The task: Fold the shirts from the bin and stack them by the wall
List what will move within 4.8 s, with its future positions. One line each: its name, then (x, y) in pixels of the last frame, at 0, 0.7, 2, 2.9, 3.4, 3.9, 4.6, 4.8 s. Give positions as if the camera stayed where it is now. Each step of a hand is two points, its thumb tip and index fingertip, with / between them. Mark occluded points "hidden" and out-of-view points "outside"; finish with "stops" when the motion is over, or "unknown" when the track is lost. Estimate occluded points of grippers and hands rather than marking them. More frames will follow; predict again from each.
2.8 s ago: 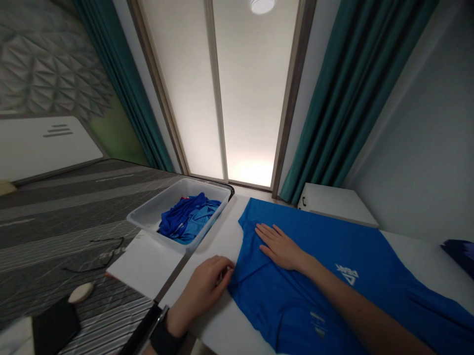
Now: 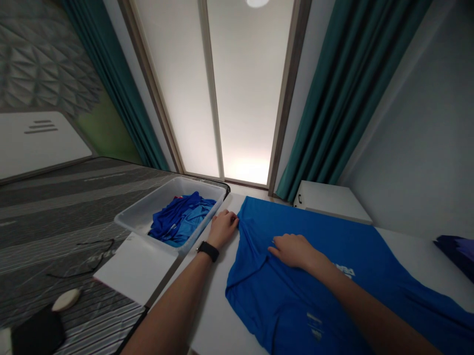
left hand: (237, 220)/(237, 222) (237, 220)/(239, 217) (235, 221)/(237, 220) (236, 220)/(236, 222) (238, 221)/(237, 222) (239, 218)/(236, 221) (246, 232)/(247, 228) (246, 233)/(247, 229)
right hand: (271, 246)/(278, 250) (284, 240)/(274, 228) (259, 221)/(252, 219) (246, 216)/(241, 210) (246, 214)/(240, 211) (249, 217)/(243, 210) (251, 217)/(249, 212) (251, 217)/(251, 212)

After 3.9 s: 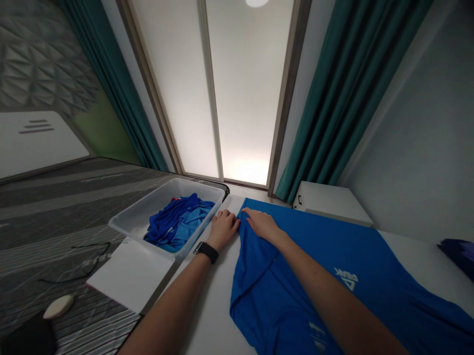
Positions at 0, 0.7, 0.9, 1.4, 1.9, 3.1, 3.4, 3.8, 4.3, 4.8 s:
left hand: (238, 220)/(236, 223) (246, 235)/(247, 231) (245, 237)/(246, 232) (249, 238)/(246, 230) (251, 239)/(250, 227) (242, 237)/(246, 225) (243, 240)/(246, 225) (244, 245)/(245, 241) (237, 296)/(237, 299) (225, 306)/(226, 315)
right hand: (248, 219)/(243, 212) (250, 220)/(249, 214) (251, 219)/(251, 214) (261, 230)/(258, 218) (270, 229)/(265, 218) (248, 244)/(247, 226) unknown

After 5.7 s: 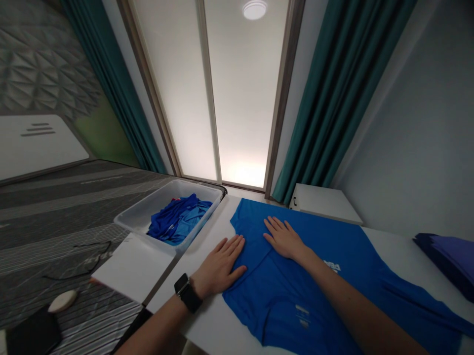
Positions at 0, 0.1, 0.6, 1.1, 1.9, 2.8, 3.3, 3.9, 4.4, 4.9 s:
left hand: (246, 269)/(247, 240) (243, 263)/(244, 236) (240, 245)/(242, 227) (240, 242)/(243, 226) (241, 260)/(245, 233) (242, 263)/(250, 240) (249, 259)/(248, 236) (252, 258)/(251, 235) (246, 239)/(244, 223) (242, 227)/(242, 216)
right hand: (263, 234)/(265, 220) (263, 233)/(262, 219) (245, 254)/(244, 231) (246, 253)/(243, 232) (273, 239)/(274, 235) (274, 240)/(266, 229) (261, 235)/(253, 223) (253, 245)/(250, 228) unknown

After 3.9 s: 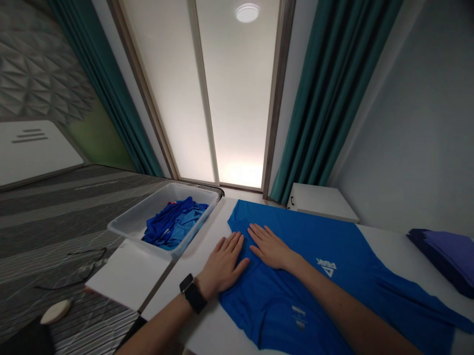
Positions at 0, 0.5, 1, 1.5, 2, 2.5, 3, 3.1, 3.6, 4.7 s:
left hand: (249, 260)/(247, 237) (242, 241)/(240, 225) (239, 229)/(238, 218) (227, 223)/(235, 222) (229, 222)/(229, 223) (228, 220)/(228, 223) (228, 221)/(227, 223) (228, 221)/(227, 224) (226, 221)/(226, 224) (250, 240)/(249, 222)

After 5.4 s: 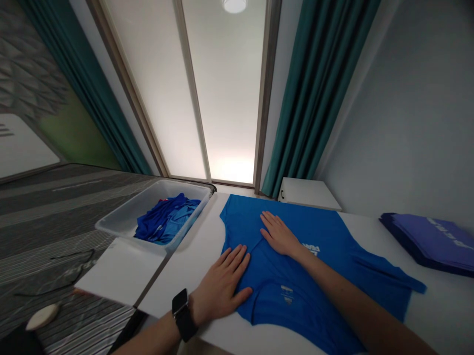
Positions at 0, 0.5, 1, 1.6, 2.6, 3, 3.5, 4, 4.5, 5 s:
blue T-shirt with white logo: (291, 251) (292, 253) (293, 257) (295, 261) stops
left hand: (251, 292)/(255, 257) (251, 294)/(255, 256) (245, 305)/(241, 266) (251, 350)/(259, 301) (253, 352)/(268, 319) (244, 346)/(257, 314) (220, 325)/(236, 306) (229, 337)/(242, 310) (222, 335)/(232, 305) (216, 327)/(224, 296)
right hand: (261, 230)/(260, 216) (259, 261)/(258, 240) unknown

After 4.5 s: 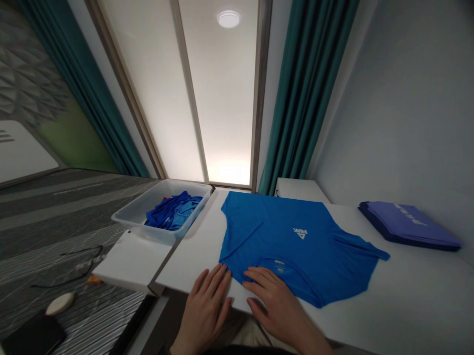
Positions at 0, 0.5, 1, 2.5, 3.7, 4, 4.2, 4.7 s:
left hand: (227, 296)/(235, 273) (222, 291)/(228, 267) (216, 261)/(219, 257) (238, 266)/(245, 247) (266, 282)/(274, 259) (290, 275)/(297, 255) (309, 262)/(312, 249) (324, 258)/(326, 257)
right hand: (253, 299)/(241, 287) (253, 298)/(242, 287) (253, 297)/(242, 286) (262, 286)/(250, 280) (302, 278)/(295, 257) (308, 270)/(301, 252) (316, 270)/(309, 251) (346, 265)/(331, 252)

